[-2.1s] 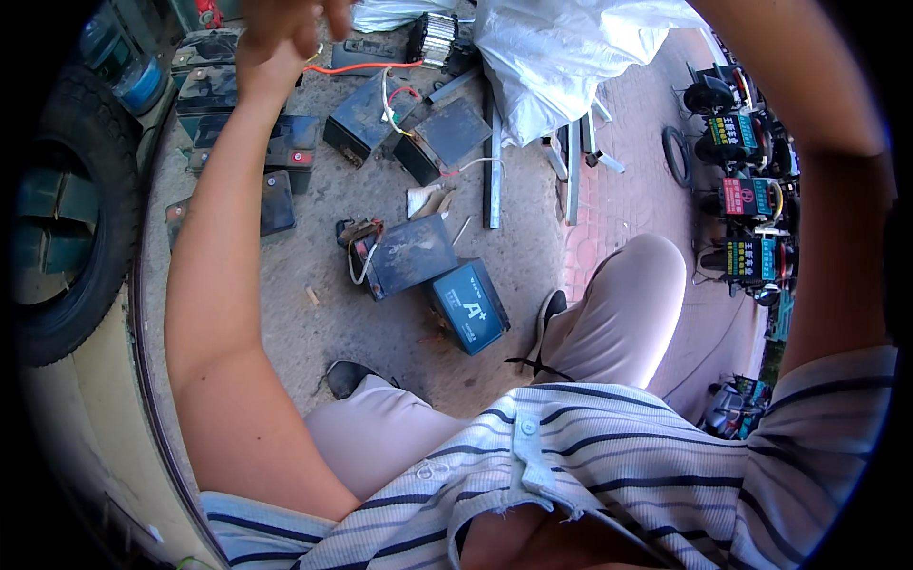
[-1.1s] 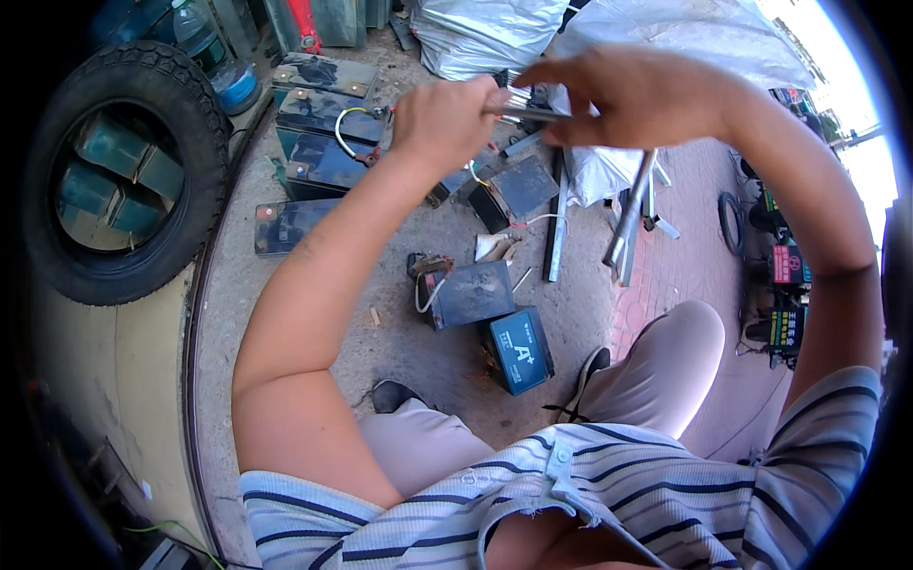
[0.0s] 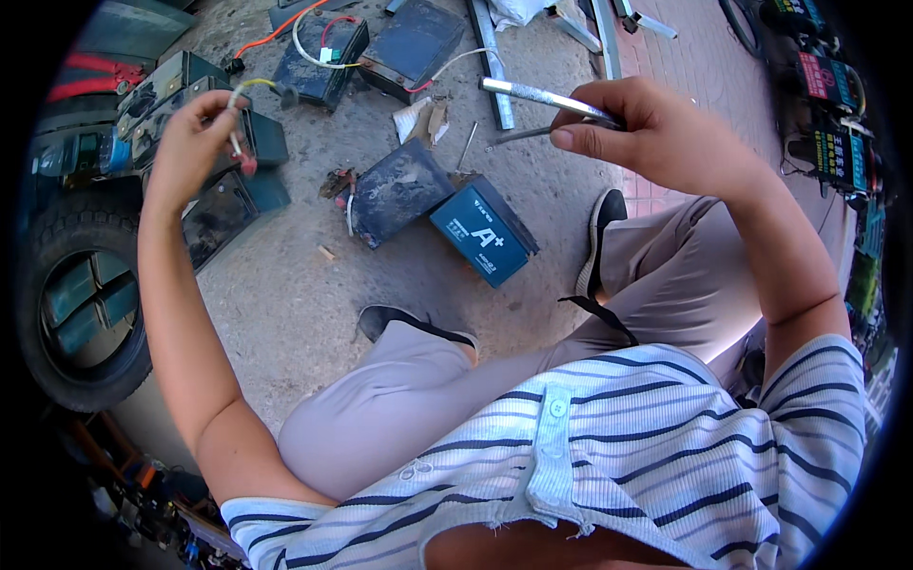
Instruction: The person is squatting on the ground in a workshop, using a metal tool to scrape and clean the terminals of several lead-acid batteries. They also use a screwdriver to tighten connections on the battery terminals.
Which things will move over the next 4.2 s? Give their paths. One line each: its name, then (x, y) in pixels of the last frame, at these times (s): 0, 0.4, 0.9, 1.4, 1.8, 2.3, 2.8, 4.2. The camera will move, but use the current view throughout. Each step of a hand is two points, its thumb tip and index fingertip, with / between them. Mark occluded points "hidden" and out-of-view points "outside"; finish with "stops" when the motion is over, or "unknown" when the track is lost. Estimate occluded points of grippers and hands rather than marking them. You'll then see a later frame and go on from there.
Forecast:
metal T-handle socket wrench: (559, 120) (539, 141) (517, 110) (511, 102) (502, 106) (514, 117) (523, 110) (529, 104)
short white jumper cable with yellow end: (235, 105) (377, 186) (370, 184) (349, 182) (326, 135) hidden hidden (382, 94)
short white jumper cable: (349, 214) (349, 214) (349, 214) (349, 223) (326, 188) hidden hidden hidden
left hand: (234, 114)/(242, 108) (358, 189)/(367, 185) (359, 198)/(358, 176) (346, 198)/(331, 170) (334, 147)/(325, 134) (334, 111)/(346, 71) (423, 228)/(432, 143) (411, 145)/(414, 117)
right hand: (553, 145)/(569, 139) (549, 146)/(560, 150) (523, 92)/(526, 102) (526, 94)/(527, 101) (515, 102)/(525, 104) (525, 121)/(528, 114) (537, 114)/(536, 110) (544, 107)/(547, 109)

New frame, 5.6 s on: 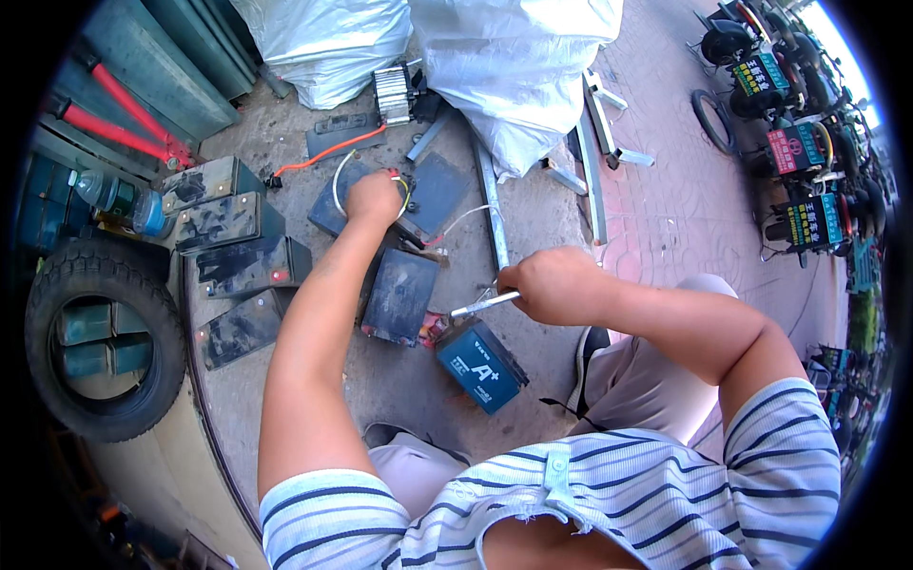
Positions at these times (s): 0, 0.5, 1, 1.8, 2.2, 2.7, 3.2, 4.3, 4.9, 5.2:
metal T-handle socket wrench: (502, 292) (509, 291) (515, 294) (526, 296) (517, 313) (572, 304) (739, 241) (52, 347) (61, 373) (65, 417)
short white jumper cable with yellow end: (401, 188) (403, 211) (390, 206) (409, 308) (414, 310) (381, 558) outside hidden hidden hidden
left hand: (388, 188)/(386, 185) (388, 214)/(387, 210) (382, 206)/(386, 197) (410, 328)/(392, 302) (415, 320)/(399, 303) outside/(391, 562) outside outside unknown
right hand: (524, 300)/(513, 294) (528, 303)/(521, 297) (530, 303)/(520, 292) (545, 305)/(551, 294) (540, 332)/(542, 327) (609, 306)/(606, 300) (801, 239)/(799, 224) (57, 359)/(50, 363) (57, 385)/(53, 390) unknown

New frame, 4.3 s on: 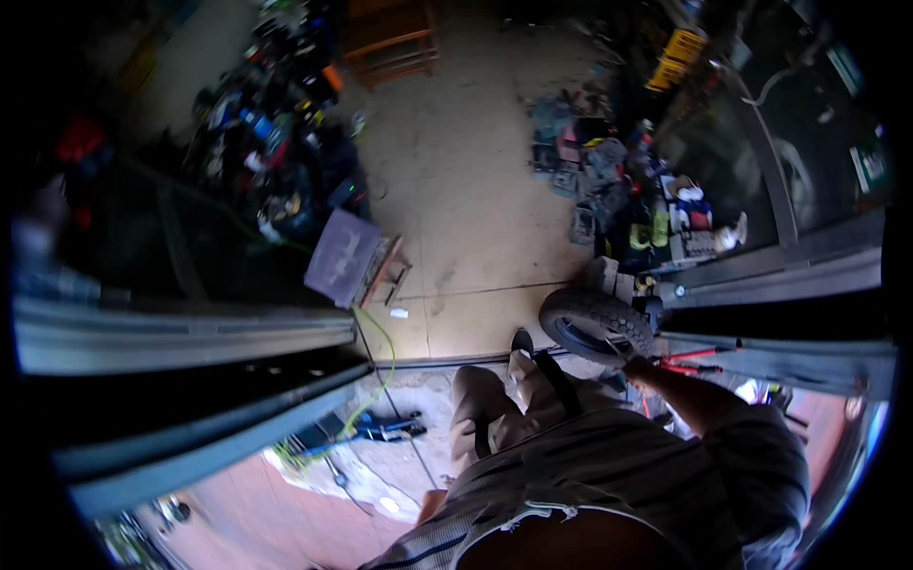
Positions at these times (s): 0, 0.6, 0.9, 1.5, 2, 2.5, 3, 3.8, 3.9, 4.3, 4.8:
metal T-handle socket wrench: (622, 352) (599, 312) (566, 284) hidden hidden (527, 81) (527, 68) (596, 4) outside outside (651, 12)
short white jumper cable with yellow end: hidden hidden hidden hidden hidden (423, 8) outside hidden hidden hidden hidden
left hand: (448, 467)/(443, 471) (395, 307)/(393, 315) (361, 224)/(360, 233) (386, 110)/(382, 117) (412, 58)/(407, 62) (424, 11)/(421, 12) outside outside outside outside outside/(651, 4)
right hand: (621, 374)/(623, 380) (605, 344)/(606, 349) (572, 314)/(575, 320) (551, 209)/(555, 213) (552, 90)/(557, 104) (514, 87)/(510, 84) (508, 69)/(502, 68) outside/(584, 2) outside outside outside/(530, 4)

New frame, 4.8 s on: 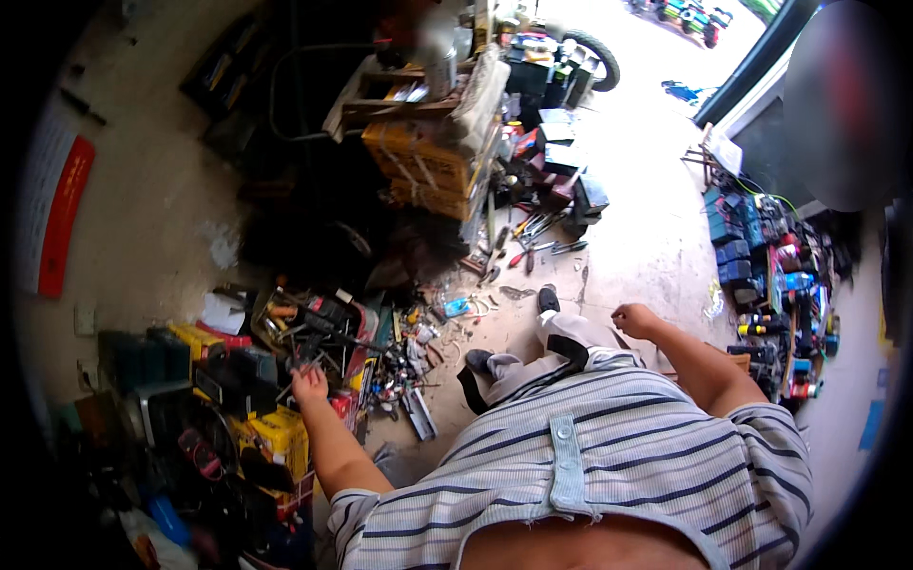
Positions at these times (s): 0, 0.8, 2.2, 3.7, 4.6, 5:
dark-handled screwdriver with yellow collar: (531, 256) (531, 256) (527, 279) (710, 186) (715, 184) (706, 137)
left hand: (291, 371)/(300, 364) (547, 389)/(541, 394) (539, 284)/(538, 284) (678, 206)/(670, 210) (632, 156)/(628, 160) (642, 111)/(636, 117)
right hand: (613, 323)/(612, 320) (652, 317)/(647, 317) (668, 393)/(665, 398) (737, 188)/(735, 193) (722, 177)/(723, 182) (719, 132)/(716, 136)

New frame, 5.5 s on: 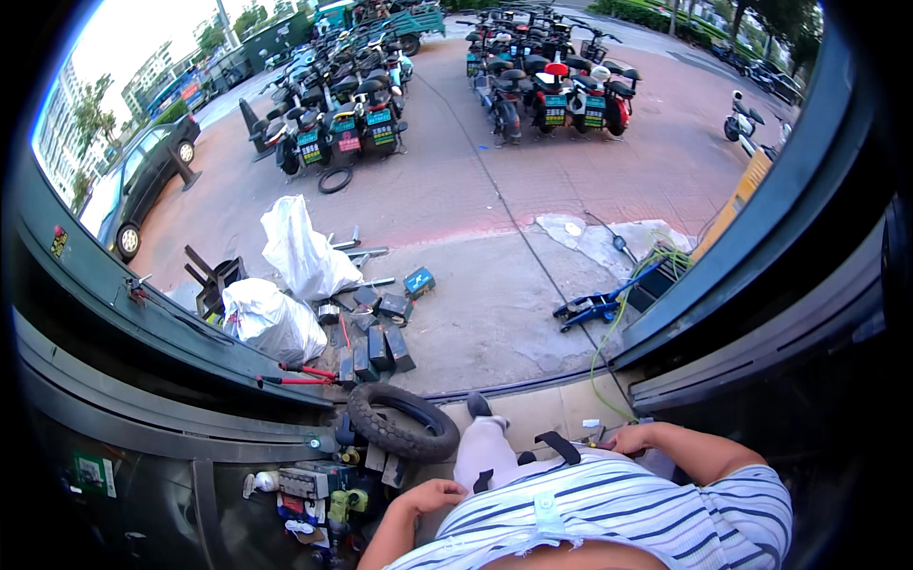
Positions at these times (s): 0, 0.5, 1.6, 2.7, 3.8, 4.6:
dark-handled screwdriver with yellow collar: (593, 442) (552, 317) (445, 189) (411, 258) (378, 283) (376, 282)
left hand: (466, 500)/(470, 499) (425, 369)/(431, 373) (443, 258)/(453, 259) (404, 289)/(407, 290) (393, 299)/(383, 299) (393, 298)/(382, 299)
right hand: (600, 462)/(598, 459) (554, 328)/(554, 333) (457, 182)/(465, 182) (416, 251)/(419, 250) (383, 272)/(378, 275) (380, 271)/(375, 275)

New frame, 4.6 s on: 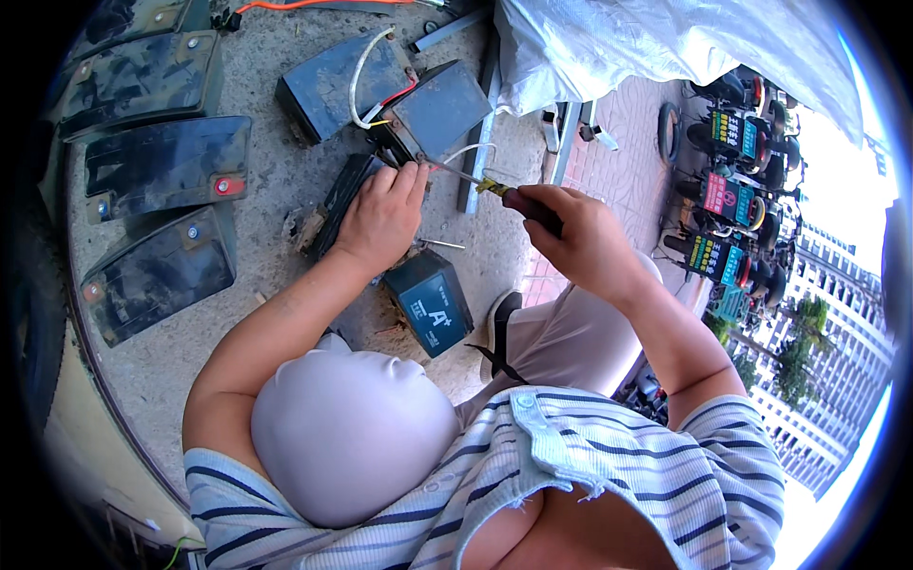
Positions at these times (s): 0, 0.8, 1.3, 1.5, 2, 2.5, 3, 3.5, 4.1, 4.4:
dark-handled screwdriver with yellow collar: (494, 187) (485, 197) (483, 193) (486, 192) (486, 187) (485, 188) (484, 185) (484, 170) (469, 160) (471, 160)
left hand: (411, 207)/(421, 167) (458, 225)/(469, 208) (443, 255)/(455, 229) (425, 214)/(429, 172) (421, 211)/(426, 174) (421, 212)/(427, 173) (422, 214)/(428, 172) (420, 211)/(426, 175) (425, 210)/(433, 171) (426, 208)/(433, 171)
right hand: (534, 224)/(523, 195) (535, 232)/(507, 203) (529, 224)/(515, 196) (525, 226)/(515, 196) (525, 226)/(520, 194) (523, 226)/(518, 195) (525, 223)/(517, 193) (517, 195)/(509, 176) (506, 186)/(494, 171) (518, 187)/(503, 166)

